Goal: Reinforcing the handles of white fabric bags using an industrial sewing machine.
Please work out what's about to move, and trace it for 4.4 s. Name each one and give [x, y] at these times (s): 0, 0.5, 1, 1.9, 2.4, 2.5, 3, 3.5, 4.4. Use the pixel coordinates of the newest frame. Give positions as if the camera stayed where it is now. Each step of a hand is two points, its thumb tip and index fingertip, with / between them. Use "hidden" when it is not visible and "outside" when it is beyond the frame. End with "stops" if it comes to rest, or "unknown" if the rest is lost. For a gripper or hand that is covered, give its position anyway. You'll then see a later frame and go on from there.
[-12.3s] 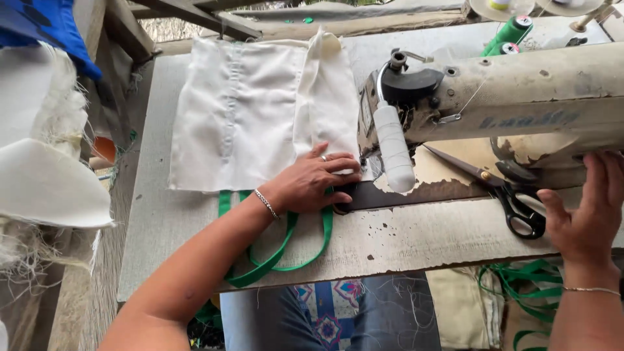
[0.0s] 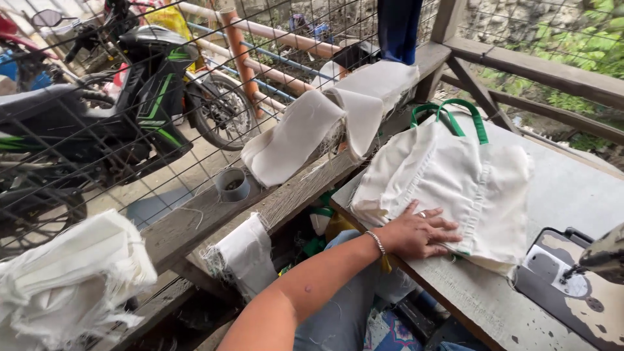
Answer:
white fabric bag with green handles: [447, 190] [452, 186] [451, 189] [457, 188] [455, 189] [454, 192] [461, 202] [457, 200] [470, 203]
left hand: [446, 251]/[458, 239] [445, 249]/[459, 239] [446, 252]/[457, 235] [446, 253]/[459, 235] [442, 256]/[457, 239] [442, 256]/[456, 240] [441, 267]/[459, 247] [379, 217]/[391, 202] [389, 191]/[386, 184]

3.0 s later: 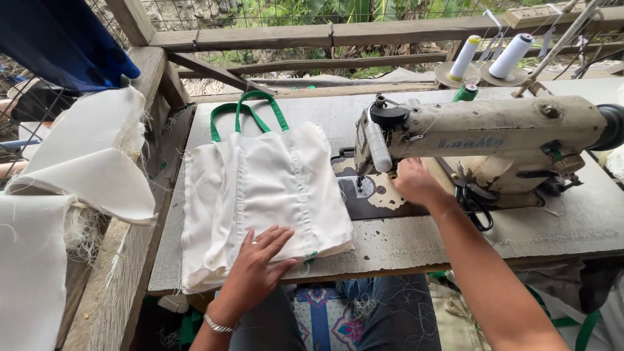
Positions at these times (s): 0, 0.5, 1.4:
left hand: [292, 263]/[291, 234] [212, 269]/[211, 246] [197, 243]/[187, 240]
right hand: [385, 182]/[402, 176] [346, 235]/[334, 219] [348, 210]/[350, 205]

